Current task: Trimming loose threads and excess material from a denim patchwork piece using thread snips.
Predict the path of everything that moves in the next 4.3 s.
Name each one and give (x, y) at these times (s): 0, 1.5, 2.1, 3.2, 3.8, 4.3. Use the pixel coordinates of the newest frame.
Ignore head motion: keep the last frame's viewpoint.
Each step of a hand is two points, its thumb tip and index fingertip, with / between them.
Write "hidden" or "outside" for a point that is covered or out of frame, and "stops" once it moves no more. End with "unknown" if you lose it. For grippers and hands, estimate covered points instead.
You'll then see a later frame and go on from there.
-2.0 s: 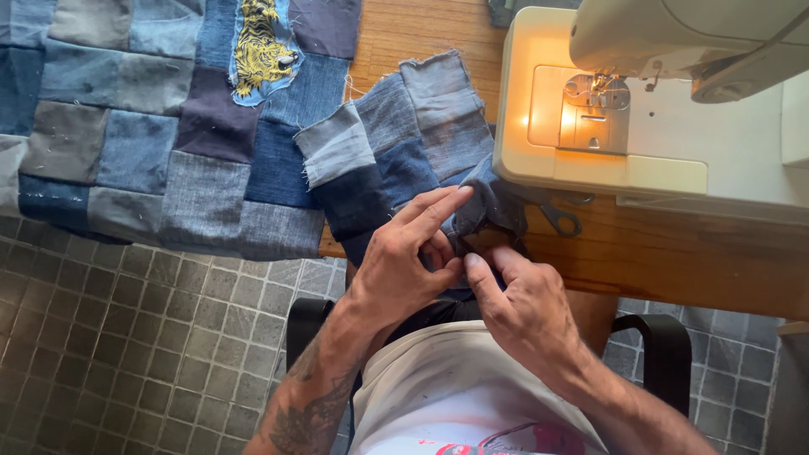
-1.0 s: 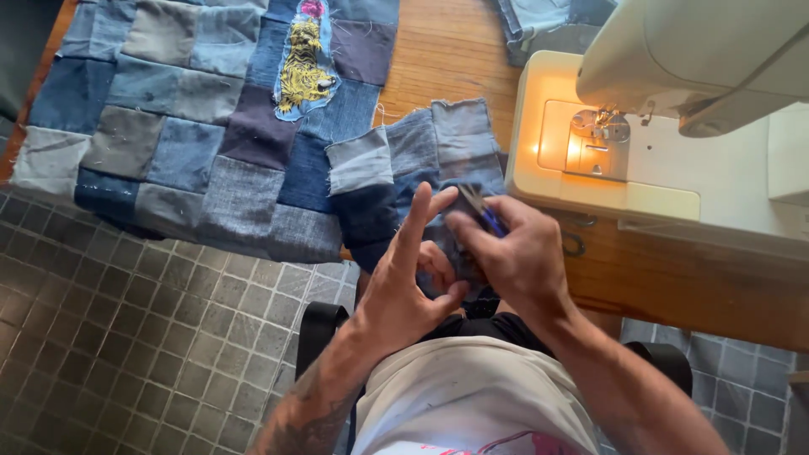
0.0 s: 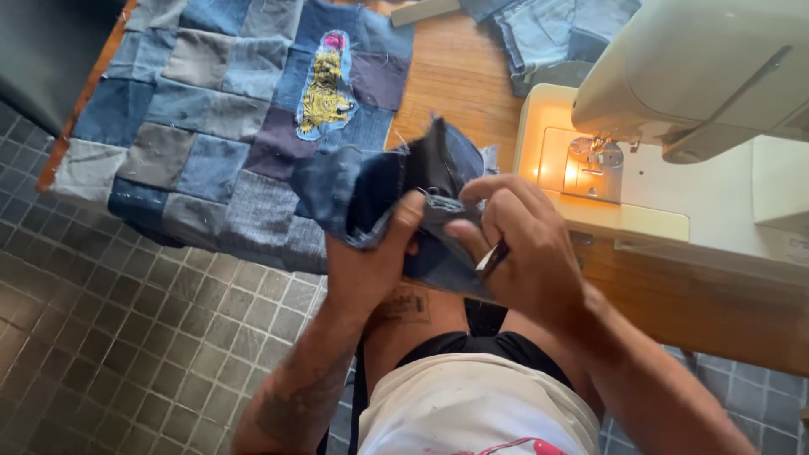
small denim patchwork piece: (402, 192) (429, 176) (422, 193) (404, 198) stops
blue-handled thread snips: (490, 259) (485, 159) (501, 214) (448, 200) (448, 208) (447, 209)
left hand: (417, 197)/(404, 226) (422, 203)/(400, 216) (405, 193)/(391, 214) (401, 194)/(400, 226) (407, 200)/(401, 228) (399, 203)/(413, 230)
right hand: (454, 224)/(499, 239) (446, 148)/(480, 156) (472, 226)/(494, 181) (466, 222)/(449, 177) (463, 241)/(440, 186) (475, 247)/(446, 191)

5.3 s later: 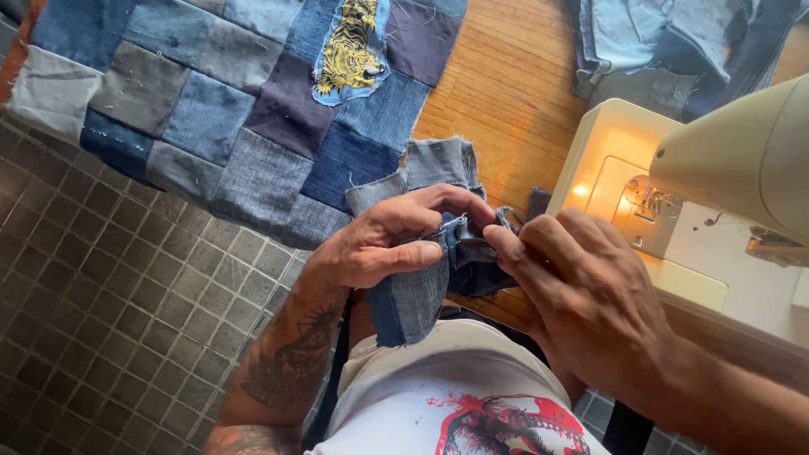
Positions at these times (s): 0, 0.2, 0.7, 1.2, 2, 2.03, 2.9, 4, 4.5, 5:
small denim patchwork piece: (440, 238) (441, 237) (444, 237) (441, 236) (434, 236) (436, 234) (447, 200) (464, 169) (463, 166) (470, 162)
blue-handled thread snips: (480, 244) (479, 244) hidden hidden (524, 232) (521, 230) (527, 119) (486, 249) (478, 262) (477, 257)
left hand: (439, 252)/(444, 267) (441, 252)/(443, 266) (442, 253)/(456, 265) (436, 250)/(454, 259) (417, 234)/(400, 246) (417, 235)/(400, 246) (411, 209)/(420, 216) (436, 237)/(409, 254) (457, 250)/(430, 261) (465, 252)/(441, 259)
right hand: (506, 287)/(489, 231) (522, 280)/(488, 230) (521, 265)/(490, 230) (524, 287)/(495, 229) (503, 246)/(522, 206) (489, 248)/(511, 199) (562, 93)/(540, 103) (489, 272)/(476, 244) (476, 284)/(485, 269) (473, 272)/(483, 274)

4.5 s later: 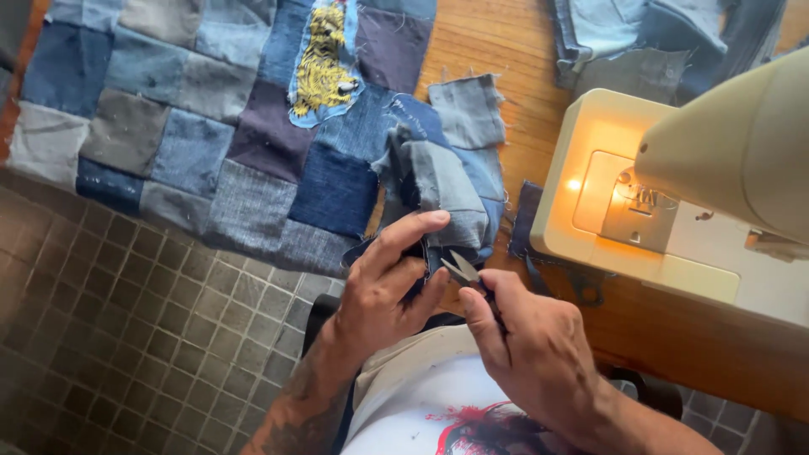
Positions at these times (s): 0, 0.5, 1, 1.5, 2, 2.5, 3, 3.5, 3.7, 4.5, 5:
small denim patchwork piece: (442, 183) (449, 178) (453, 176) (452, 180) (453, 181) (459, 204) (457, 207) (442, 196) (445, 197) (454, 186) (456, 185)
blue-handled thread snips: (470, 277) (469, 271) (470, 272) (466, 270) (469, 272) (512, 217) (498, 241) (480, 212) (481, 213) (475, 267) (478, 267)
left hand: (443, 272)/(419, 282) (452, 272)/(430, 279) (449, 267)/(427, 281) (450, 274)/(427, 282) (447, 273)/(425, 282) (446, 295)/(420, 307) (430, 289)/(415, 299) (444, 296)/(414, 306) (441, 294)/(414, 302) (448, 277)/(429, 289) (451, 281)/(429, 292)
right hand: (470, 301)/(479, 283) (465, 288)/(478, 288) (466, 287)/(479, 289) (463, 284)/(477, 288) (465, 285)/(479, 285) (519, 229)/(512, 259) (485, 252)/(484, 234) (488, 230)/(486, 205) (484, 229)/(479, 208) (467, 276)/(476, 278) (469, 275)/(482, 276)

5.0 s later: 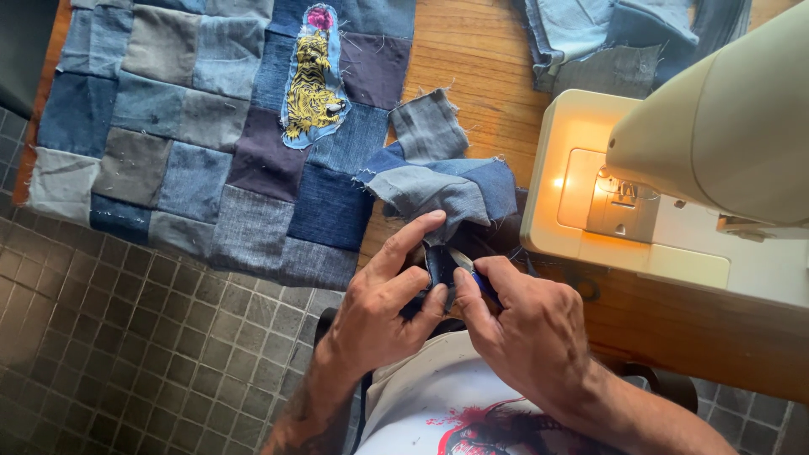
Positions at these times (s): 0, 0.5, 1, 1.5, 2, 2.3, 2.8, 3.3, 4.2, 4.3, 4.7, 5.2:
small denim patchwork piece: (440, 192) (439, 195) (423, 210) (414, 216) (409, 213) (418, 206) stops
blue-handled thread snips: (470, 269) (465, 269) (467, 219) (454, 211) (446, 211) (448, 267) stops
left hand: (442, 284)/(423, 297) (437, 284)/(418, 297) (413, 294)/(401, 300) (422, 267)/(403, 265) (421, 271)/(426, 245) (428, 270)/(418, 227) (422, 267)/(422, 230) (432, 272)/(421, 225) (430, 282)/(414, 218) (428, 279)/(414, 216) (428, 282)/(408, 211) (427, 287)/(408, 215)
right hand: (461, 278)/(475, 278) (459, 277)/(471, 279) (468, 233)/(464, 212) (441, 227)/(451, 208) (436, 222)/(453, 221) (442, 289)/(459, 266) (434, 279)/(455, 279) (441, 276)/(459, 278) (443, 273)/(459, 276) (441, 272)/(459, 278) (443, 271)/(458, 284) (440, 271)/(463, 287)

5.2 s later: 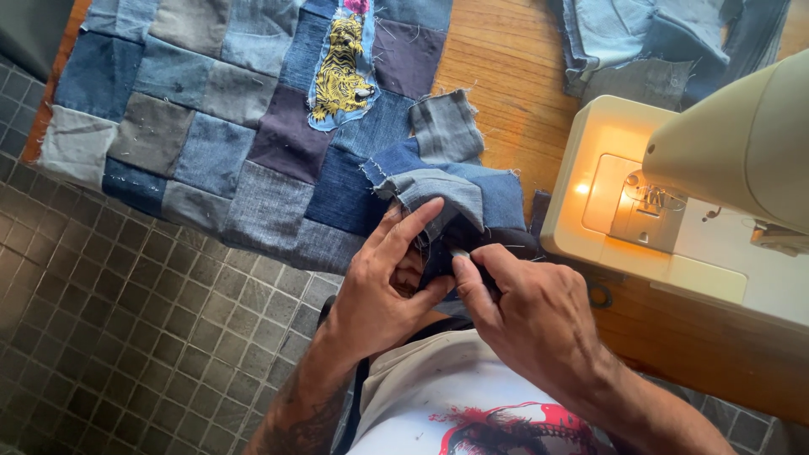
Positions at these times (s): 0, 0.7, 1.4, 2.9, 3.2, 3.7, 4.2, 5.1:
blue-handled thread snips: (464, 258) (463, 259) (490, 270) (450, 265) (449, 262) (449, 260) (452, 259) (456, 257)
left hand: (447, 279)/(436, 205) (449, 285)/(431, 200) (439, 267)/(369, 173) (429, 251)/(431, 207) (428, 251)/(432, 210) (430, 257)/(425, 201) (429, 262)/(416, 191) (442, 271)/(414, 188)
right hand: (462, 264)/(483, 281) (460, 270)/(479, 272) (452, 286)/(486, 255) (447, 281)/(465, 280) (441, 269)/(465, 286) (443, 264)/(469, 283) (443, 264)/(469, 279) (453, 266)/(476, 288)

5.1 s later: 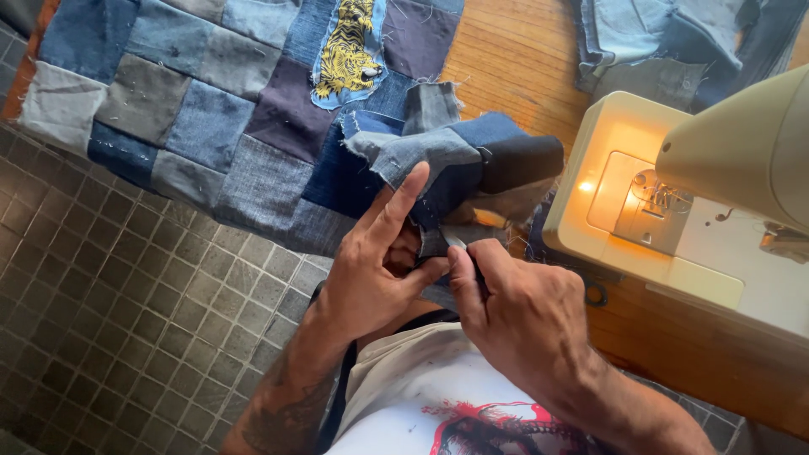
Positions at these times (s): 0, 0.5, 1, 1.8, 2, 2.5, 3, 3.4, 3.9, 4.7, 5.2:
small denim patchwork piece: (449, 171) (447, 169) (442, 165) (421, 175) (425, 167) (432, 170) (428, 167) (426, 166) (401, 178) (413, 180) (409, 180)
blue-handled thread snips: (460, 248) (464, 248) (470, 248) (511, 280) (469, 259) (455, 252) (456, 249) (455, 246) (486, 261) (479, 259) (450, 241)
left hand: (444, 261)/(423, 174) (444, 266)/(414, 164) (449, 263)/(399, 163) (429, 227)/(370, 139) (441, 240)/(394, 153) (431, 245)/(407, 166) (444, 257)/(392, 151) (446, 254)/(383, 149) (409, 212)/(392, 179) (438, 240)/(431, 198) (439, 243)/(435, 206)
right hand: (457, 256)/(479, 280) (455, 256)/(481, 272) (453, 258)/(475, 255) (481, 287)/(506, 261) (466, 281)/(480, 267) (451, 264)/(473, 284) (450, 265)/(475, 277) (457, 262)/(471, 276) (474, 266)/(481, 264) (474, 277)/(490, 268) (445, 256)/(467, 274)

